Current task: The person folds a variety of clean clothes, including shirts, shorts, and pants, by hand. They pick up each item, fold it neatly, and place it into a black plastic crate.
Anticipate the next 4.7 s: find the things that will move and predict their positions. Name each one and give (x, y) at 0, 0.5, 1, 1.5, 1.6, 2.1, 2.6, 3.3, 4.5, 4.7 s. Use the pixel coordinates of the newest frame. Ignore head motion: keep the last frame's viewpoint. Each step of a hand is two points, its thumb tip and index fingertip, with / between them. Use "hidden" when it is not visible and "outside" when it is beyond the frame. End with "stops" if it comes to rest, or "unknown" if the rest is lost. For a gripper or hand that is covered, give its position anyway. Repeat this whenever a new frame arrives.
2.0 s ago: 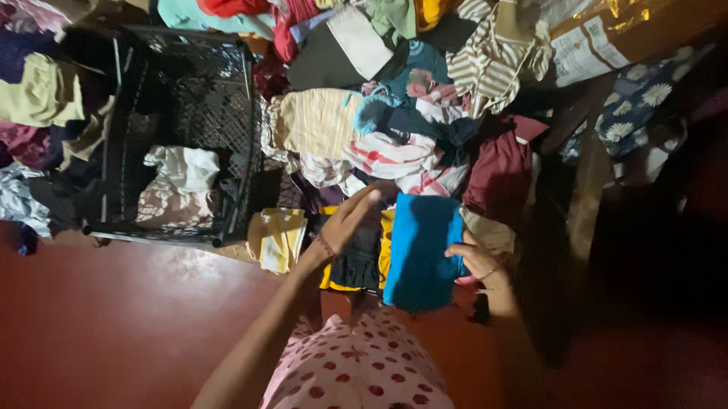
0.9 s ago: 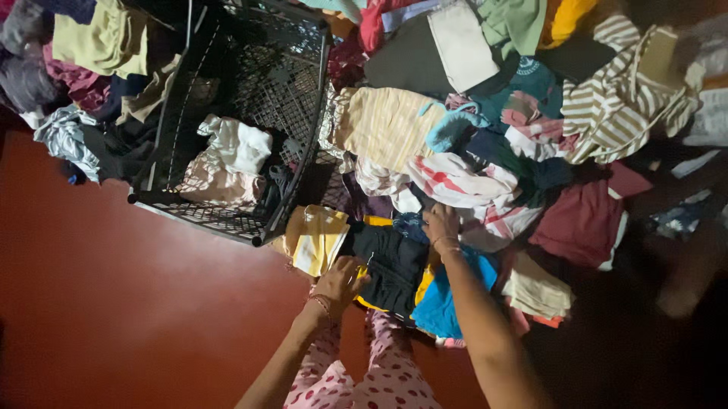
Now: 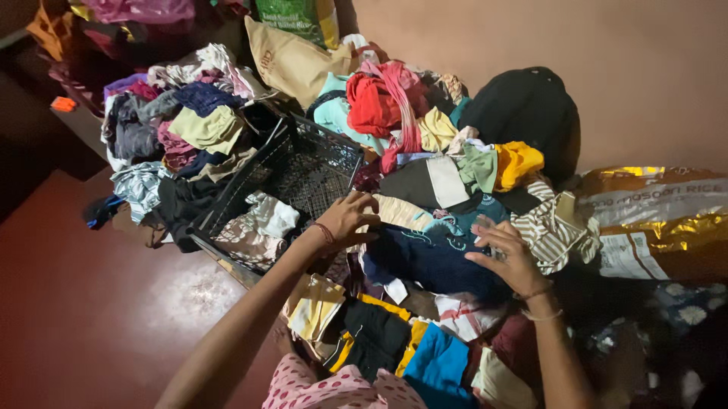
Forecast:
navy garment with turquoise print: (427, 252) (380, 258) (302, 227) (276, 172) (274, 189) (223, 192) (236, 209) (245, 227) stops
dark green pants: (476, 253) (476, 253) (476, 253) (476, 253) (476, 253) (476, 253) (476, 253) (485, 267) (401, 259) (410, 253)
white cloth with red stripes: (466, 314) (466, 314) (466, 314) (466, 314) (466, 314) (466, 314) (466, 314) (466, 314) (462, 245) (453, 261)
left hand: (376, 241)/(378, 230) (370, 249)/(368, 228) (333, 261)/(324, 236) (264, 270)/(262, 245) (255, 263)/(253, 239) (224, 240)/(221, 218) (262, 241)/(254, 219) (270, 236)/(249, 225) (400, 238)/(416, 221) (400, 248)/(415, 234)
right hand: (464, 258)/(473, 244) (405, 258)/(417, 248) (337, 236)/(341, 232) (288, 208)/(288, 195) (278, 223)/(277, 211) (245, 208)/(253, 204) (284, 242)/(294, 234) (461, 257)/(464, 247) (485, 252)/(501, 238) (427, 248)/(433, 225)

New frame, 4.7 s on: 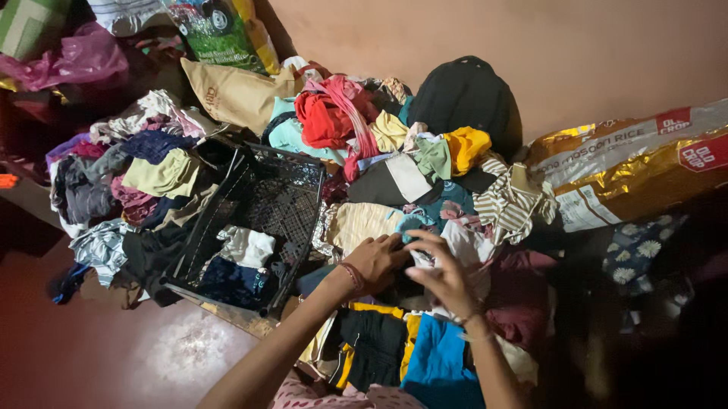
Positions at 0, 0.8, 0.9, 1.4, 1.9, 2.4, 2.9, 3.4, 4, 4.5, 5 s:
dark green pants: (400, 273) (381, 269) (379, 272) (371, 217) (375, 265) (342, 228) (280, 289) (275, 265) (273, 281) (265, 267) (275, 269)
teal shorts with red trim: (449, 202) (449, 202) (449, 202) (449, 202) (449, 202) (449, 202) (449, 202) (449, 202) (449, 202) (440, 210) (435, 221)
left hand: (393, 276)/(403, 260) (333, 268)/(339, 248) (344, 264)/(344, 248) (375, 249)/(353, 205) (364, 289)/(356, 232) (337, 292)/(343, 306) (281, 286)/(292, 281) (271, 286)/(264, 288) (280, 308)/(287, 297) (264, 277)/(264, 270) (364, 283)/(364, 270)
right hand: (418, 271)/(418, 249) (440, 267)/(453, 263) (439, 258)/(451, 252) (393, 240)/(392, 198) (397, 251)/(369, 232) (357, 194)/(330, 179) (276, 290)/(270, 265) (277, 268)/(284, 250) (317, 243)/(318, 235) (447, 210)/(453, 204) (457, 225)/(458, 218)

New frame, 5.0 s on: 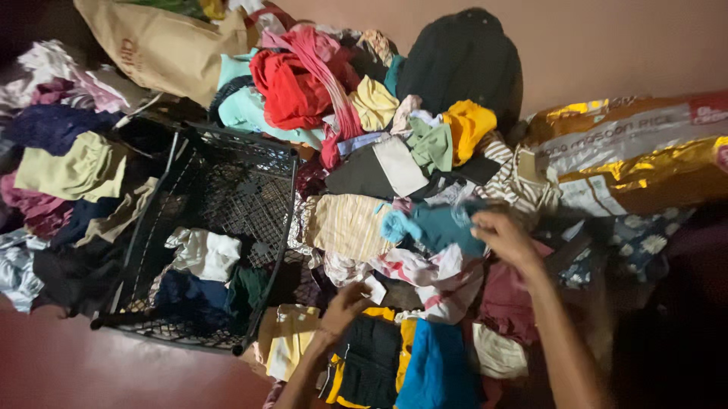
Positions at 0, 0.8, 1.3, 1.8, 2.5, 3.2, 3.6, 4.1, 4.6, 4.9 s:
teal shorts with red trim: (447, 227) (532, 300) (453, 356) (392, 342) (436, 317) (451, 370) (481, 395) (460, 357) (425, 348) (425, 348)
small light blue garment: (398, 225) (398, 225) (398, 225) (398, 225) (398, 225) (398, 225) (398, 225) (398, 225) (398, 225) (394, 211)
left hand: (369, 302)/(367, 284) (453, 307)/(456, 295) (506, 330)/(555, 296) (399, 309)/(414, 275) (427, 350)/(393, 306) (429, 358)/(434, 348) (475, 400)/(469, 376) (398, 393)/(385, 365) (361, 374)/(353, 357) (258, 365)/(254, 356)
right hand: (473, 232)/(473, 222) (634, 289)/(627, 287) (518, 338)/(535, 276) (446, 303)/(457, 275) (439, 300)/(429, 278) (462, 378)/(442, 307) (473, 384)/(457, 358) outside/(422, 371) (413, 252)/(409, 250) (403, 214)/(399, 212)

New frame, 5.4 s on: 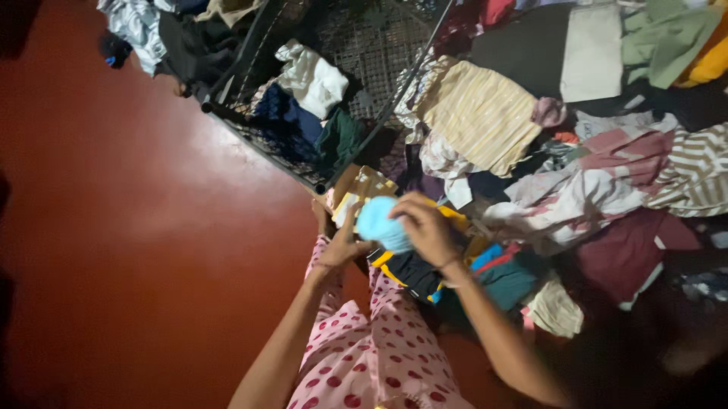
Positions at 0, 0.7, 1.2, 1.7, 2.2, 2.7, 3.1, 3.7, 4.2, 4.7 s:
small light blue garment: (384, 224) (355, 212) stops
cream and yellow striped garment: (480, 114) (480, 114) (467, 127) (439, 220) (521, 330) (707, 326) (649, 280) stops
purple smocked garment: hidden hidden hidden (509, 134) (509, 134) (509, 134) (509, 134) (504, 131) (486, 224) (489, 293)
left hand: (371, 245)/(360, 210) (352, 238)/(335, 227) (352, 241)/(341, 227) (389, 195)/(420, 207) (504, 313)/(504, 320) (557, 314)/(566, 317) (500, 257)/(500, 264) (440, 233)/(447, 236) (477, 231)/(486, 240) (477, 264)/(478, 268)
right hand: (404, 219)/(396, 217) (473, 151)/(482, 130) (486, 126)/(501, 115) (501, 251)/(481, 225) (580, 334)/(565, 313) outside (587, 224)/(590, 218) (492, 159)/(497, 151) (480, 278)/(488, 260) (541, 273)/(542, 247)

